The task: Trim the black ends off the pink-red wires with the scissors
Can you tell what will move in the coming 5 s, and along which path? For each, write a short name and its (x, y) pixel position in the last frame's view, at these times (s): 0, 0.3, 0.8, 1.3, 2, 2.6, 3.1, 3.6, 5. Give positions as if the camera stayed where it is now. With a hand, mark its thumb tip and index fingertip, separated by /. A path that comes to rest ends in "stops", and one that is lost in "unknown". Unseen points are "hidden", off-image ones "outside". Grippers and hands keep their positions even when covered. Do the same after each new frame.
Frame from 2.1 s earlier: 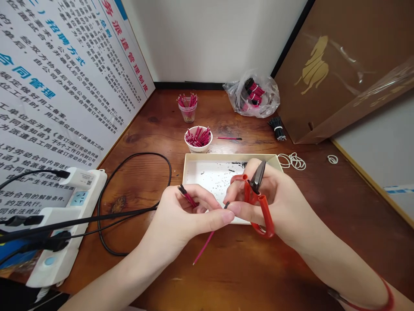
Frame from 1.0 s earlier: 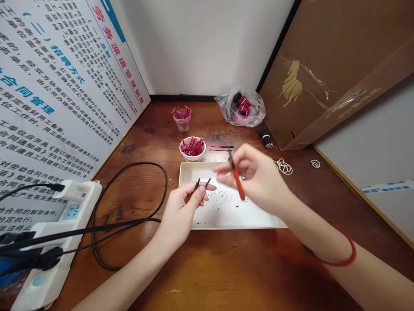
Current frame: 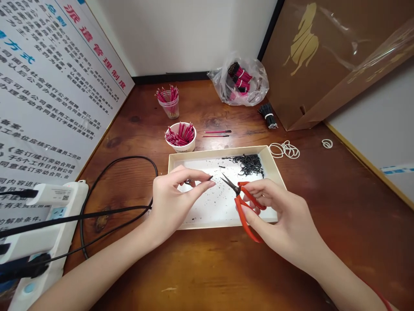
right hand: (240, 203)/(242, 197) (238, 203)/(238, 202) (238, 203)/(237, 203) (235, 203)/(235, 202) (231, 202)/(236, 205) (233, 205)/(237, 210) (235, 203)/(239, 205) stops

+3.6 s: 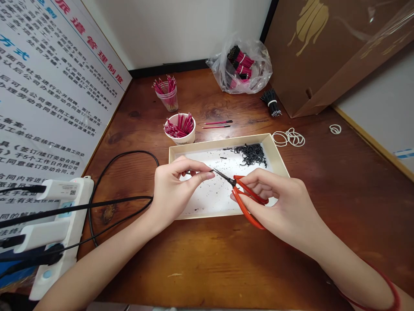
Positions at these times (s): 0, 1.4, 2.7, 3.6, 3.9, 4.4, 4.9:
right hand: (234, 191)/(237, 194) (236, 191)/(239, 193) (238, 192)/(241, 194) (241, 193)/(242, 196) (239, 195)/(244, 195) (238, 194)/(243, 194) (242, 194)/(244, 196)

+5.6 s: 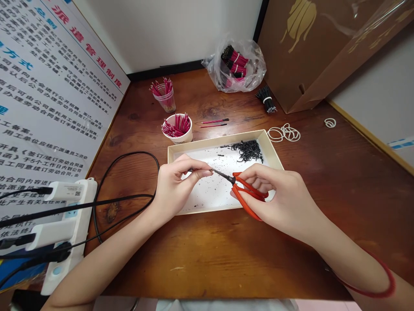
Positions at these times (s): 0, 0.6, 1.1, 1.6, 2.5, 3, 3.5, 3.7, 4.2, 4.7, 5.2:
red-handled scissors: (241, 187) (241, 187) (242, 188) (241, 188) (243, 188) (242, 188) (242, 189) (243, 188) (256, 172) (234, 170) (246, 171)
left hand: (209, 170)/(214, 172) (209, 170)/(215, 172) (209, 169)/(215, 173) (209, 169)/(215, 173) (211, 169)/(215, 174) (210, 170)/(216, 174) (210, 170)/(215, 175) (210, 170)/(215, 175) (209, 168)/(213, 168) (220, 178)/(217, 178) (212, 169)/(215, 170)
right hand: (235, 188)/(240, 188) (237, 188)/(240, 190) (238, 188)/(241, 189) (236, 188)/(240, 189) (239, 188)/(243, 192) (236, 189)/(241, 191) (237, 188)/(241, 192) (238, 189)/(242, 193) (242, 172)/(252, 167) (210, 175)/(235, 163) (226, 171)/(239, 165)

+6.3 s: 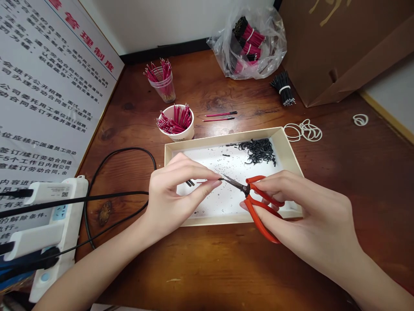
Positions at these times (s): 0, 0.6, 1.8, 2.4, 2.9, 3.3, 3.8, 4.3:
pink-red wire with black end: (217, 180) (209, 188) (215, 175) stops
small bunch of pink-red wires: (190, 182) (181, 171) (186, 176) hidden hidden hidden hidden hidden
left hand: (220, 179)/(226, 182) (215, 176)/(213, 177) (213, 173)/(222, 175) (212, 173)/(222, 178) stops
right hand: (253, 196)/(255, 197) (254, 191)/(262, 193) (250, 196)/(255, 199) (247, 197)/(253, 198) (251, 195)/(252, 198) (252, 193)/(256, 198) (249, 197)/(253, 196) (252, 195)/(253, 198)

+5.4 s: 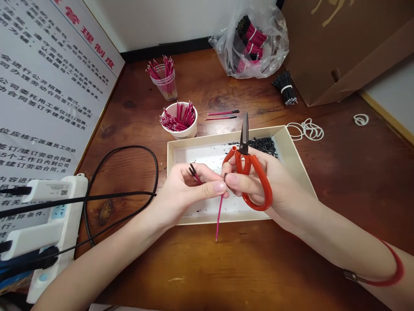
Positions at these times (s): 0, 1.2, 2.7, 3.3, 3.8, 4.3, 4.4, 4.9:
red-handled scissors: (246, 167) (264, 178) (253, 165) (277, 186) (254, 197) (254, 198) (255, 198) (261, 198)
pink-red wire with black end: (220, 209) (235, 187) (224, 114) stops
pink-red wire with black end: hidden hidden (214, 185) (214, 174) stops
small bunch of pink-red wires: (194, 174) (197, 172) (202, 168) (190, 174) stops
left hand: (238, 188)/(227, 193) (237, 185)/(220, 186) (223, 166)/(209, 169) (231, 182)/(220, 171) (227, 185)/(218, 172) (227, 185)/(218, 172) (227, 185)/(218, 172) (226, 182)/(218, 174)
right hand: (217, 190)/(231, 170) (247, 182)/(262, 169) (219, 180)/(250, 160) (243, 184)/(263, 177) (251, 195)/(257, 201) (251, 194)/(252, 200) (251, 193)/(252, 200) (253, 195)/(261, 200)

